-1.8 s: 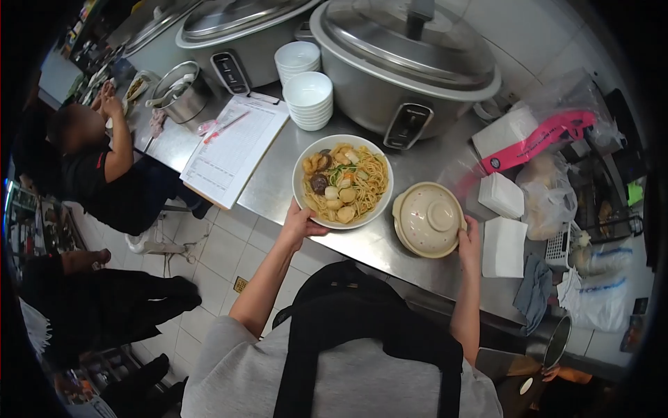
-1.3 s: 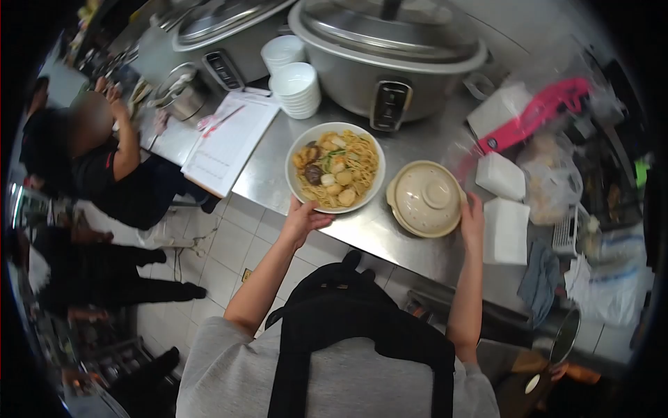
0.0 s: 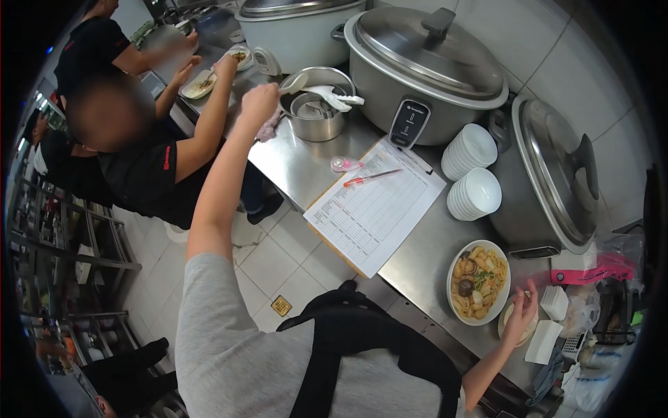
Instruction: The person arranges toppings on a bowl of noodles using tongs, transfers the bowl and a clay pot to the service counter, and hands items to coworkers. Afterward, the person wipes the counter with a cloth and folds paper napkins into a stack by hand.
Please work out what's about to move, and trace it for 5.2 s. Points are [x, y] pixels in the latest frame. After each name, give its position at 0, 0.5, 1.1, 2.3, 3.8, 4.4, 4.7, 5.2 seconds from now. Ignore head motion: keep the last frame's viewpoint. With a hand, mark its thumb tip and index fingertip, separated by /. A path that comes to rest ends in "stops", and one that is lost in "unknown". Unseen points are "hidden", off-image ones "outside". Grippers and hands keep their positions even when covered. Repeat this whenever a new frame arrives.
metal tongs: hidden hidden hidden [409, 340] [505, 286] [501, 295] [511, 292] [502, 291]
left hand: [280, 90]/[274, 89] [323, 98]/[331, 91] [298, 105]/[294, 95] [391, 340]/[397, 331] [413, 326]/[420, 315] [408, 324]/[414, 313] stops
right hand: [523, 290]/[531, 280] [519, 293]/[527, 282] [509, 276]/[514, 263] [431, 364]/[426, 355] [512, 289]/[514, 287] [514, 305]/[517, 302] [520, 302]/[523, 300] [511, 299]/[514, 295]

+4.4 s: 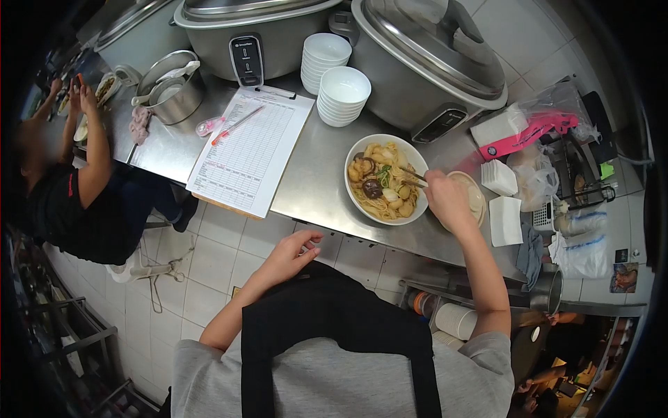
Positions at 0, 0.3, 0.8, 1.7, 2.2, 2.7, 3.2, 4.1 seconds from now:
metal tongs: [413, 179] [422, 171] [411, 174] [418, 171] [413, 167] [372, 150] [380, 138] hidden
left hand: [316, 248]/[320, 234] [316, 249]/[319, 235] [313, 249]/[316, 234] [305, 247]/[308, 232] [302, 250]/[306, 234] [305, 251]/[310, 235] [291, 248]/[294, 232] [310, 254]/[314, 238]
right hand: [435, 183]/[437, 179] [439, 177]/[443, 174] [426, 178]/[429, 173] [433, 175]/[436, 172] [430, 169]/[431, 165] [390, 145]/[392, 142] [402, 132]/[398, 131] [392, 168]/[393, 166]

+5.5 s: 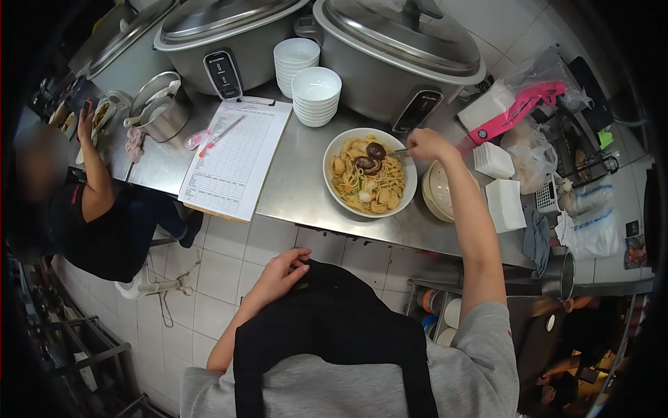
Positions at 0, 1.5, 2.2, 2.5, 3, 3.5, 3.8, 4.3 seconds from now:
metal tongs: [399, 154] [362, 192] [385, 191] [390, 183] [401, 174] [405, 147] [399, 147] [406, 148]
left hand: [305, 265]/[308, 249] [294, 262]/[296, 246] [292, 255]/[295, 240] [291, 251]/[294, 237] [293, 250]/[295, 235] [291, 248]/[293, 233] [277, 246]/[278, 232] [254, 237]/[257, 223]
right hand: [412, 153]/[414, 149] [384, 190]/[387, 185] [406, 195]/[406, 187] [414, 192]/[413, 184] [423, 176]/[420, 172] [423, 151]/[425, 148] [417, 150]/[419, 146] [416, 153]/[419, 150]

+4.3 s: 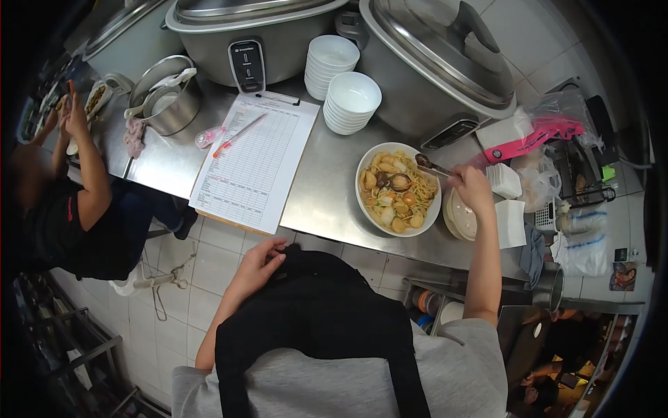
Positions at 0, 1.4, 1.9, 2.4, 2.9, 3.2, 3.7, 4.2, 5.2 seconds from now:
blue-gray cloth: [532, 256] [532, 256] [532, 256] [532, 256] [532, 256] [536, 256] [547, 269] [489, 317] [460, 263]
left hand: [283, 254]/[285, 239] [203, 293]/[199, 283] [198, 272]/[195, 262] [302, 235]/[310, 223] [365, 207]/[361, 205] [415, 270]/[411, 273] [474, 294]/[474, 287] [485, 309]/[484, 305] [358, 204]/[351, 178]
right hand: [447, 178]/[449, 174] [168, 58]/[169, 58] [154, 45]/[155, 44] [402, 110]/[403, 92] [538, 305]/[540, 303] [535, 267]/[535, 268] [563, 278]/[561, 277] [517, 311]/[519, 308] [485, 232]/[485, 226]

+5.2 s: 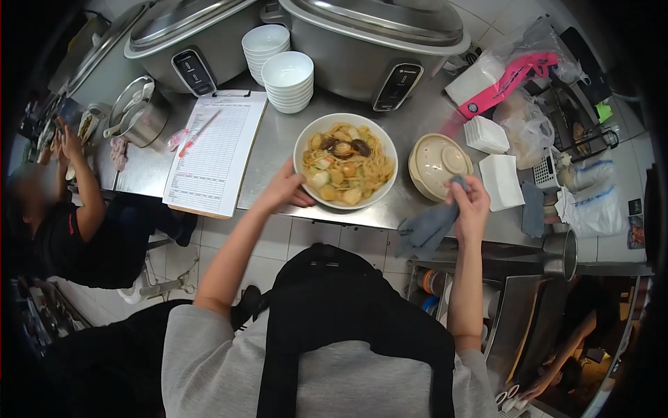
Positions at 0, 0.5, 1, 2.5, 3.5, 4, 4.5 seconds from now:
white bowl of noodles: [345, 161] [331, 166] [340, 162] [323, 160] [325, 169] [387, 219] [509, 330]
blue-gray cloth: [430, 226] [410, 206] [385, 209] [397, 201] [391, 182] [400, 190] [408, 198]
left hand: [304, 175]/[299, 151] [283, 155]/[288, 133] [296, 172]/[290, 150] [275, 161]/[275, 138] [288, 191]/[292, 172] [338, 244]/[337, 214] [499, 320]/[502, 307]
right hand: [452, 184]/[451, 177] [393, 157]/[377, 149] [387, 191]/[383, 178] [383, 145]/[375, 134] [402, 197]/[410, 189] [481, 288]/[484, 285] [492, 388]/[498, 387]

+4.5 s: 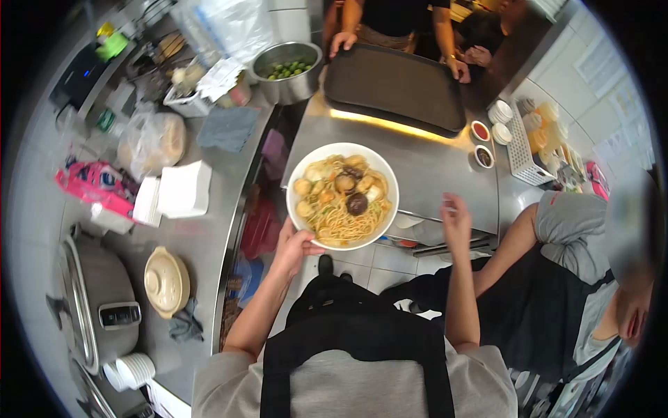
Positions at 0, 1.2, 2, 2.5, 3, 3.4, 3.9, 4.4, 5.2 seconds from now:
white bowl of noodles: [342, 196] [437, 173] stops
pinch of chopped green onions: hidden hidden hidden hidden [490, 125] [446, 155] [441, 158] stops
left hand: [310, 230]/[305, 209] [411, 181]/[404, 163] [390, 179]/[381, 172] [386, 184]/[380, 178] [455, 121]/[461, 118] [441, 126]/[442, 123] [405, 125]/[402, 118] [398, 146]/[387, 139] [385, 159]/[384, 151]
right hand: [444, 206]/[448, 193] [590, 170]/[594, 170] [542, 141]/[543, 140] [549, 137]/[548, 135] [498, 124]/[493, 117] [462, 144]/[459, 138] [558, 119]/[557, 113] [554, 148]/[554, 143] [538, 125]/[537, 119]

